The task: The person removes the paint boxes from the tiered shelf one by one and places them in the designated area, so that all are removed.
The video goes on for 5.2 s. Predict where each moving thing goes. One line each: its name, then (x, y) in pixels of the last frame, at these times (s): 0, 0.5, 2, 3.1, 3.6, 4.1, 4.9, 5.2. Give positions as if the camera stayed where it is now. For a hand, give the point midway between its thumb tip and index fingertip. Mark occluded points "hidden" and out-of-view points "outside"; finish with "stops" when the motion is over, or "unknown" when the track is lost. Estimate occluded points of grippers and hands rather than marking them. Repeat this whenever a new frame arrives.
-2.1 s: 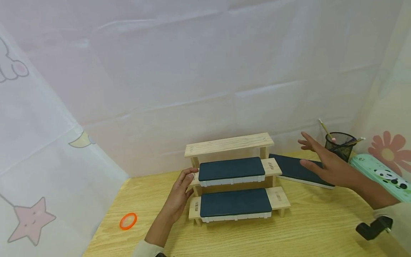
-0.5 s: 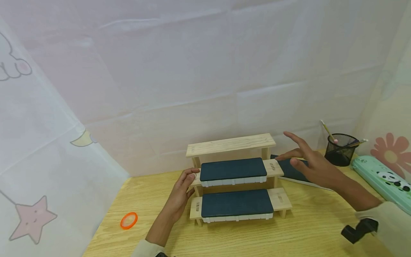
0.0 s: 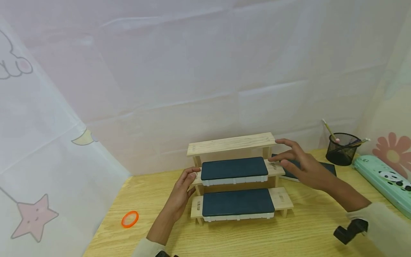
right hand: (275, 152) (268, 156) (256, 168) (256, 166) (255, 164) (255, 162) (253, 167) (253, 166)

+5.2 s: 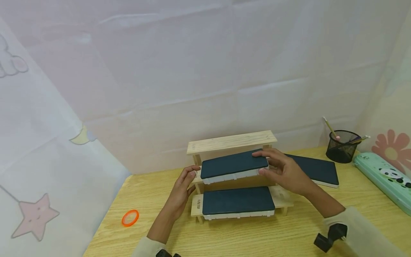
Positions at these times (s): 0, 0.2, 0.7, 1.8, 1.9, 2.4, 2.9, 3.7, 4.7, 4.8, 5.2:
paint box with dark blue lid: (234, 166) (235, 165) (235, 160) (234, 149) (235, 149) (241, 144) (250, 142) (265, 139) (281, 139) (282, 139) (286, 139)
right hand: (254, 164) (254, 164) (255, 161) (255, 151) (257, 150) (262, 145) (271, 143) (287, 142) (303, 142) (304, 142) (307, 141)

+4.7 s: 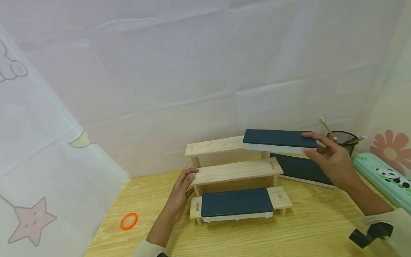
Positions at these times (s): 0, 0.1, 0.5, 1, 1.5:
paint box with dark blue lid: (279, 141) (280, 141) (284, 140) (288, 138) hidden
right hand: (301, 143) (302, 143) (305, 142) (310, 141) unknown

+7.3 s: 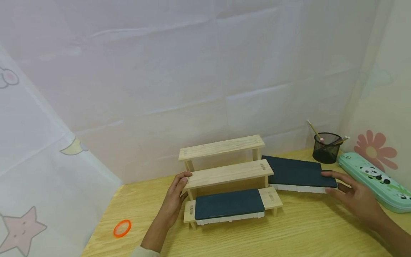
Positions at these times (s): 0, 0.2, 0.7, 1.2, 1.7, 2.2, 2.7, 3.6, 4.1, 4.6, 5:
paint box with dark blue lid: (302, 179) (300, 182) (300, 184) (300, 186) (300, 187) stops
paint box with dark blue lid: (229, 206) (229, 206) (229, 206) (229, 206) (229, 206) (229, 206) (229, 206) (229, 205) (228, 204) (227, 202) (229, 191)
right hand: (319, 181) (318, 182) (317, 185) (316, 191) (314, 194) (313, 184) (278, 189) (246, 204) (246, 200) (248, 198) (250, 190)

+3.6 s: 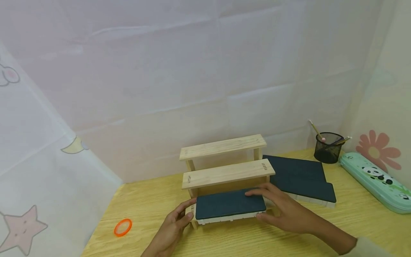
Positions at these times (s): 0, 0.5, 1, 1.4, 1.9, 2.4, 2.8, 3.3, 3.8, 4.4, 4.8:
paint box with dark blue lid: (231, 205) (229, 204) (228, 202) (230, 191) (239, 184) (253, 182) (261, 180) (272, 180) (281, 179) (290, 178) (298, 178)
right hand: (247, 204) (247, 200) (249, 198) (251, 190) (261, 183) (274, 181) (283, 181) (293, 181) (304, 180) (315, 182) (324, 183)

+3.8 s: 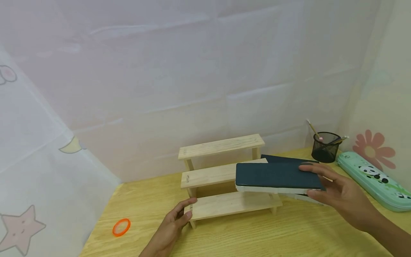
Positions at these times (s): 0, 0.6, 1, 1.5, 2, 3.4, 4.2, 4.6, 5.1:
paint box with dark blue lid: (279, 178) (288, 177) (296, 177) (303, 177) (310, 179) (329, 195) (331, 211) (327, 213) (318, 210)
right hand: (301, 179) (313, 181) (321, 182) (328, 182) (334, 184) (354, 199) (354, 213) (347, 214) (336, 215)

